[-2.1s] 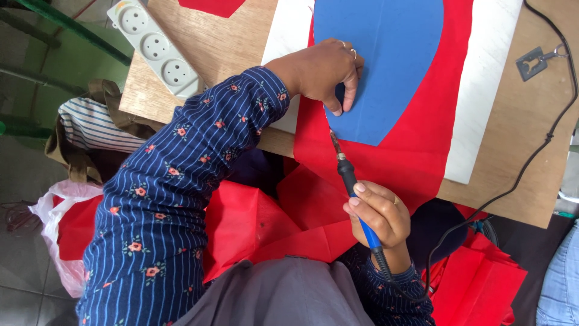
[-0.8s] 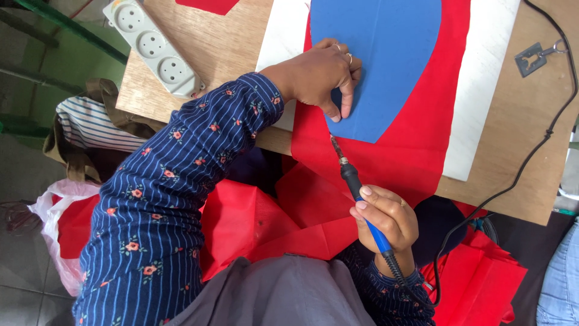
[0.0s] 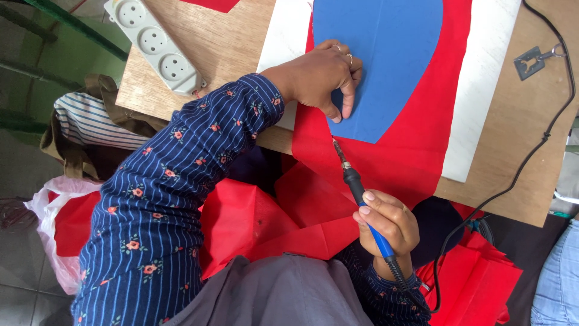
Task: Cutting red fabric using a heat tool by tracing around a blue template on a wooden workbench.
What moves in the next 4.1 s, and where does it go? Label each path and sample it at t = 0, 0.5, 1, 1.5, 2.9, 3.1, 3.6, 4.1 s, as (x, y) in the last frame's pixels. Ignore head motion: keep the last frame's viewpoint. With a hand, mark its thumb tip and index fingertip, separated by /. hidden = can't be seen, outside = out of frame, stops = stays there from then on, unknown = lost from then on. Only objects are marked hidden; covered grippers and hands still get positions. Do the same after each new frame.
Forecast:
blue and black soldering iron: (360, 197) (352, 187) (348, 180) (471, 222) (415, 165) (415, 165) (414, 164) (416, 170)
left hand: (335, 125)/(344, 116) (336, 122)/(345, 117) (340, 94)/(348, 117) (341, 112)/(354, 121) (340, 130)/(357, 128) stops
right hand: (355, 213)/(362, 211) (347, 202)/(354, 201) (341, 195)/(348, 194) (502, 236)/(494, 231) (432, 165)/(428, 160) (432, 165)/(427, 160) (431, 165)/(428, 162) (431, 169)/(429, 167)

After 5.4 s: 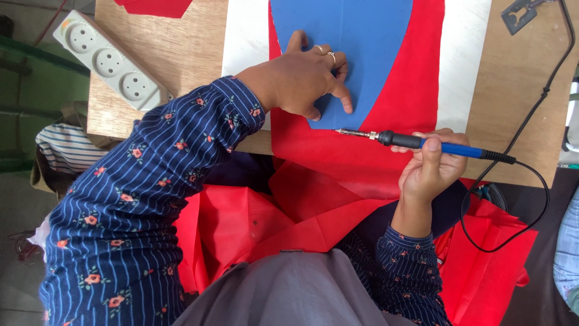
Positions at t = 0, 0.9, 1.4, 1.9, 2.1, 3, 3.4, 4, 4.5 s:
blue and black soldering iron: (416, 142) (419, 143) (425, 144) (429, 146) (431, 146) (435, 152) (437, 153) (457, 113) (421, 81)
left hand: (315, 120)/(349, 111) (316, 114)/(350, 115) (316, 112)/(349, 116) (315, 111)/(351, 118) stops
right hand: (435, 138)/(433, 136) (437, 139)/(435, 138) (444, 139)/(440, 138) (449, 141)/(445, 144) (449, 142)/(448, 143) (453, 147)/(454, 149) (459, 148)/(458, 149) (482, 99)/(489, 97) (438, 59)/(434, 65)

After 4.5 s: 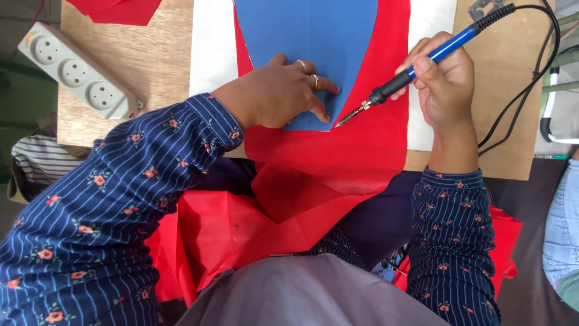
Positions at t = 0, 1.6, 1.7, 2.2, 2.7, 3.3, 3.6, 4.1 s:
blue and black soldering iron: (402, 80) (400, 56) (406, 50) (499, 2) (497, 15) (493, 32) (488, 27) (484, 36)
left hand: (295, 108)/(330, 121) (296, 112)/(329, 120) (298, 111)/(329, 120) (294, 112)/(328, 123) (292, 108)/(329, 120) (291, 100)/(329, 113) (292, 102)/(330, 114) (284, 104)/(324, 115)
right hand: (417, 57)/(414, 63) (412, 29)/(410, 32) (419, 23)/(418, 25) outside outside (475, 56)/(471, 49) (481, 57)/(466, 38) (454, 97)/(460, 95)

